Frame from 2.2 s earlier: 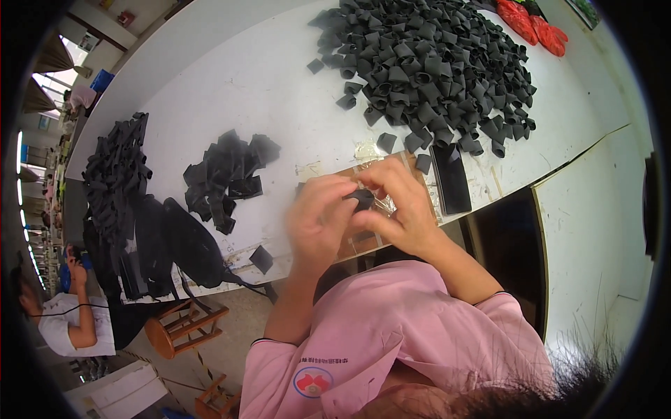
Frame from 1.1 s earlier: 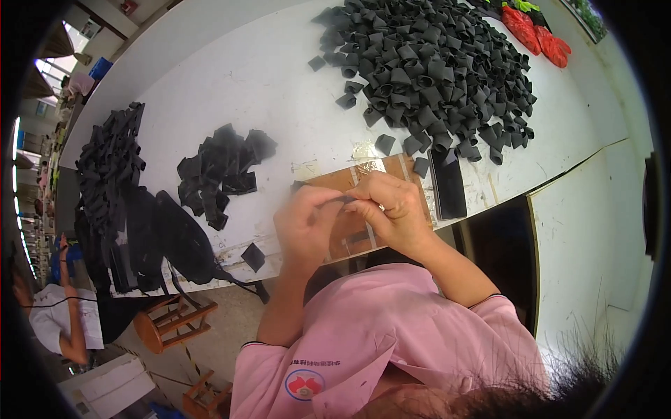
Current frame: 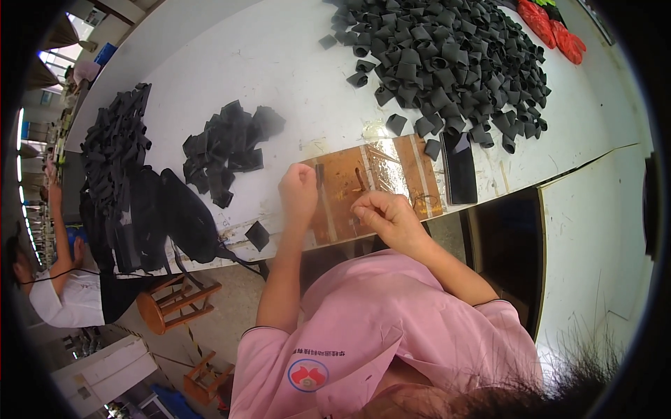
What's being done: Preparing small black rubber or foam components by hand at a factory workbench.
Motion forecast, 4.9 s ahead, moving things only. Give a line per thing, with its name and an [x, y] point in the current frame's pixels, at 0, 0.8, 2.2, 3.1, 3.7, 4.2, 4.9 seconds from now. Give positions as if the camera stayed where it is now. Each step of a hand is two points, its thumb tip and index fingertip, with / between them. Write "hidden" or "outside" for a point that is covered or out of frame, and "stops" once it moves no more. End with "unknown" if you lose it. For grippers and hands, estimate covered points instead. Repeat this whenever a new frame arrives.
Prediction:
small black fabric sleeve: [319, 174] [338, 178] [359, 195] [359, 183] [342, 174] [342, 177] hidden
left hand: [311, 169]/[310, 174] [332, 183]/[326, 179] [355, 200]/[354, 196] [339, 177]/[341, 170] [321, 172]/[325, 166] [340, 179]/[339, 168] [288, 183]/[281, 183]
right hand: [360, 211]/[359, 212] [363, 220]/[365, 214] [372, 204]/[372, 198] [363, 159]/[367, 179] [353, 191]/[363, 166] [365, 183]/[366, 173] [371, 208]/[373, 211]

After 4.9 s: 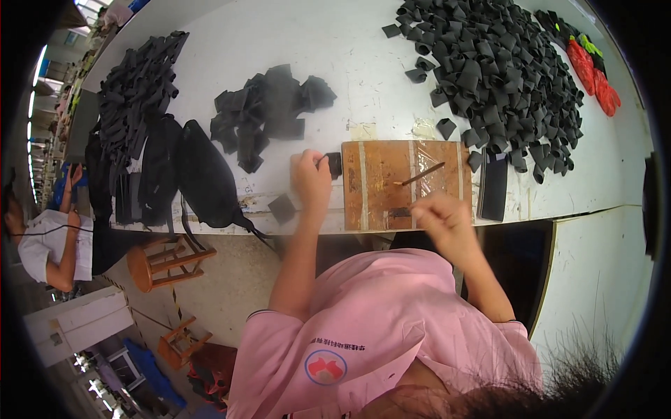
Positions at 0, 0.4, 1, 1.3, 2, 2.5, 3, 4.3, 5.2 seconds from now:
small black fabric sleeve: [332, 164] [406, 214] [416, 191] [411, 183] [424, 189] [420, 169] [425, 167] [425, 166] [413, 168]
left hand: [325, 161]/[318, 160] [389, 197]/[392, 186] [409, 204]/[408, 204] [406, 195]/[406, 193] [402, 186]/[406, 169] [397, 156]/[408, 144] [412, 163]/[412, 137] [410, 168]/[407, 151] [418, 170]/[421, 162]
right hand: [420, 204]/[419, 207] [405, 198]/[403, 198] [416, 204]/[423, 196] [420, 195]/[422, 192] [439, 176]/[434, 195] [432, 143]/[428, 166] [440, 160]/[442, 147] [430, 177]/[434, 166] [427, 174]/[430, 167]

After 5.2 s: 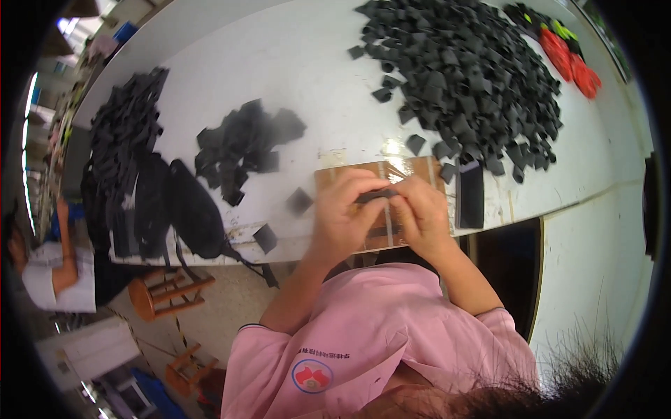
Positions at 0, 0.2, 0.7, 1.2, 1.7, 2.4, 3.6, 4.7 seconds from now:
small black fabric sleeve: [375, 195] [382, 196] [390, 193] [393, 192] hidden hidden hidden hidden
small black fabric sleeve: [300, 201] [300, 201] [300, 201] [300, 201] [308, 198] [361, 211] [380, 207] [372, 195]
left hand: [381, 196]/[383, 188] [379, 200]/[377, 195] [374, 203]/[380, 197] [359, 207]/[361, 201] [311, 207]/[309, 205] [351, 219]/[353, 217] [348, 196]/[363, 190] [354, 195]/[355, 183]
right hand: [390, 199]/[392, 192] [397, 196]/[399, 192] [398, 192]/[403, 190] [405, 189]/[410, 186] [420, 187]/[410, 199] [362, 229]/[366, 223] [391, 178]/[395, 200] [389, 198]/[395, 193]

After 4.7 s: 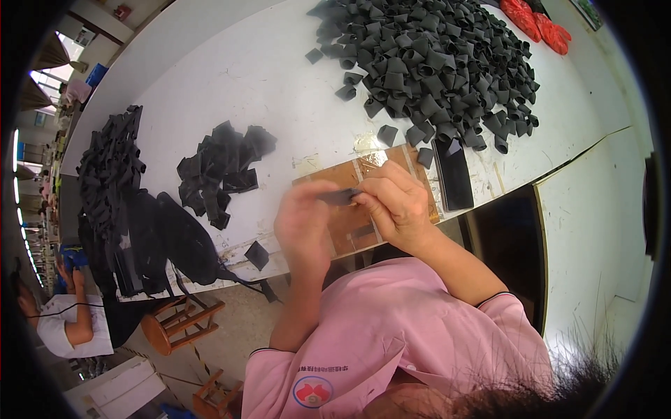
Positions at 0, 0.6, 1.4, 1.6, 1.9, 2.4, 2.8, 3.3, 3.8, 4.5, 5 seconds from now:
small black fabric sleeve: [339, 197] [372, 173] [372, 207] [371, 206] [397, 115] hidden hidden hidden hidden hidden hidden
bunch of black fabric pieces: hidden hidden hidden hidden [247, 143] [256, 144] [290, 183] [290, 189] stops
small black fabric sleeve: hidden hidden hidden hidden hidden hidden hidden hidden [327, 227] [368, 234] [370, 236]
left hand: [322, 200]/[322, 188] [337, 209]/[333, 198] [371, 221]/[366, 222] [374, 222]/[369, 225] [304, 192]/[299, 192] [272, 150]/[267, 147] [307, 210]/[308, 190] [266, 172]/[256, 169] [323, 229]/[316, 199] [346, 243]/[351, 233] [353, 240]/[354, 237]
right hand: [359, 197]/[363, 190] [380, 181]/[379, 187] [386, 224]/[389, 215] [396, 216]/[395, 211] [428, 118]/[426, 112] [389, 160]/[389, 152] [391, 161]/[391, 159] [396, 170]/[398, 168] [358, 238]/[360, 231] [373, 211]/[367, 215] [364, 220]/[361, 217]

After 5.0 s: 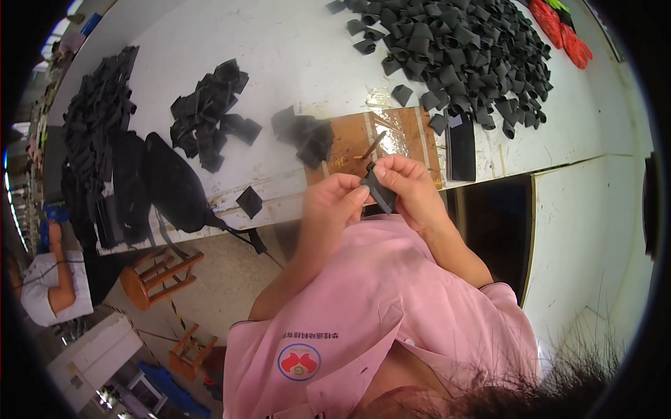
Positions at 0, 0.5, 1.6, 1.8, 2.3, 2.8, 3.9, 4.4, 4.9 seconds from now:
small black fabric sleeve: [380, 189] [371, 161] [372, 147] [381, 144] [363, 146] [364, 142] hidden hidden hidden
small black fabric sleeve: hidden hidden hidden hidden hidden hidden [291, 116] [323, 140] [377, 173]
left hand: [362, 190]/[363, 188] [363, 166]/[362, 162] [356, 142]/[344, 103] [367, 145]/[372, 127] [339, 149]/[341, 140] [339, 149]/[339, 141] [293, 123]/[288, 116] [323, 147]/[323, 145] [365, 174]/[361, 159]
right hand: [376, 172]/[372, 168] [380, 173]/[378, 166] [383, 128]/[380, 128] [380, 156]/[388, 132] [378, 149]/[380, 140] [380, 152]/[374, 143] [449, 77]/[424, 83] [363, 180]/[365, 174] [387, 165]/[385, 164]

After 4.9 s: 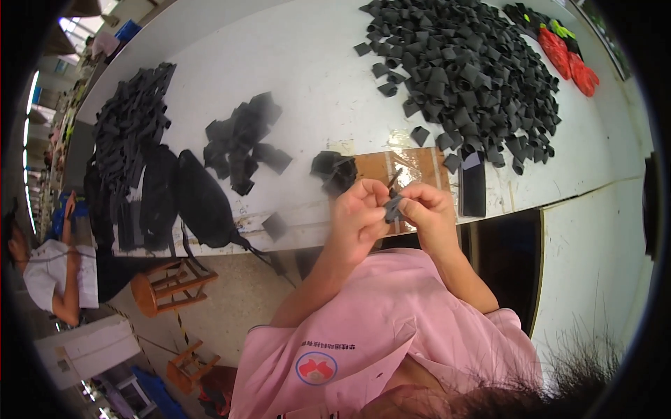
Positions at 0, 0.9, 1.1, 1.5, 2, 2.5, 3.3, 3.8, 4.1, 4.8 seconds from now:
small black fabric sleeve: [393, 206] [394, 180] [396, 182] [379, 182] hidden hidden hidden hidden hidden hidden
small black fabric sleeve: hidden hidden hidden hidden hidden hidden [373, 190] [382, 199] [388, 190] [399, 180]
left hand: [383, 206]/[380, 193] [381, 173]/[374, 148] [378, 176]/[379, 166] [356, 178]/[357, 175] [329, 165]/[327, 161] [320, 179]/[318, 169] [369, 205]/[366, 202] [373, 204]/[370, 194] [364, 185]/[366, 176] [382, 177]/[385, 165]
right hand: [403, 199]/[401, 199] [401, 169]/[403, 165] [390, 194]/[405, 170] [395, 184]/[402, 180] [461, 120]/[443, 129] [405, 196]/[398, 208] [380, 203]/[384, 197] [397, 197]/[394, 201] [402, 177]/[399, 198] [394, 194]/[405, 167]

